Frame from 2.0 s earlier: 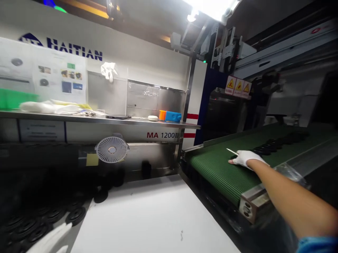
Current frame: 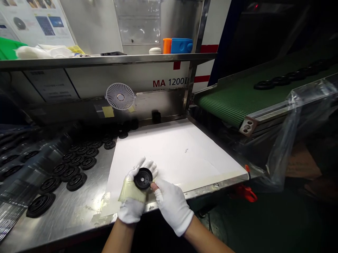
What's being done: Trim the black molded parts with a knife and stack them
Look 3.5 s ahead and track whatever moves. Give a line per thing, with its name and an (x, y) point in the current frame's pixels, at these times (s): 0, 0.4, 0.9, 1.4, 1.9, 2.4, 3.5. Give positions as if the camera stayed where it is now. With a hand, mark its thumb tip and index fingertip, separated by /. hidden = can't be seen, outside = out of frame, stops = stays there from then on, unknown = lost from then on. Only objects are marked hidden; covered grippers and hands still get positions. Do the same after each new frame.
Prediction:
left hand: (140, 168)/(143, 158) (139, 164)/(139, 163) (140, 166)/(140, 162) (138, 171)/(141, 163) (136, 165)/(136, 163) (137, 170)/(140, 159) (138, 172)/(140, 162)

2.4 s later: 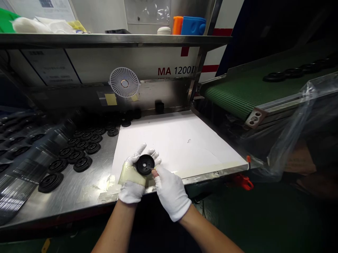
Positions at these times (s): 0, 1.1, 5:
small trimming knife: (153, 169) (154, 171) (162, 151)
black molded disc: (145, 165) (146, 168) (110, 143)
black molded disc: (274, 77) (274, 77) (152, 170)
left hand: (142, 155)/(145, 145) (143, 156)/(145, 148) (146, 156)/(149, 153)
right hand: (155, 171)/(155, 175) (157, 173)/(156, 177) (162, 157)/(164, 163)

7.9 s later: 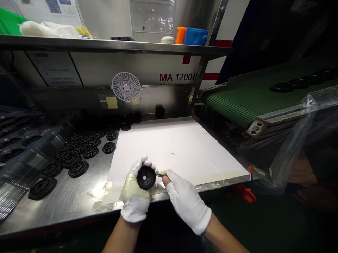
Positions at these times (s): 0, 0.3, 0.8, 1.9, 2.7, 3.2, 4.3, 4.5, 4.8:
small trimming knife: (159, 175) (159, 175) (152, 183) (154, 182) (155, 205) (149, 190) (152, 177) (149, 180) (146, 187)
black molded disc: (146, 178) (147, 177) (146, 174) (146, 176) (139, 207) (134, 193) (141, 176) (138, 179) (133, 189)
left hand: (144, 163)/(147, 159) (145, 162)/(147, 158) (143, 162)/(144, 154) (145, 161)/(143, 155) (135, 184)/(135, 172) (131, 172)/(135, 162) (138, 161)/(141, 153) (135, 162)/(137, 157) (129, 170)/(134, 164)

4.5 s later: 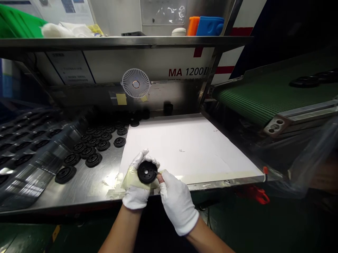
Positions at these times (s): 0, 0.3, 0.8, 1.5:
small trimming knife: (158, 174) (155, 180) (138, 181) (134, 186)
black molded disc: (147, 172) (143, 181) (124, 179) (119, 182)
left hand: (145, 156)/(146, 152) (140, 163)/(144, 158) (122, 160)/(124, 155) (117, 164)/(121, 156)
right hand: (162, 177)/(160, 183) (160, 183)/(157, 186) (143, 182)/(144, 189) (136, 189)/(139, 198)

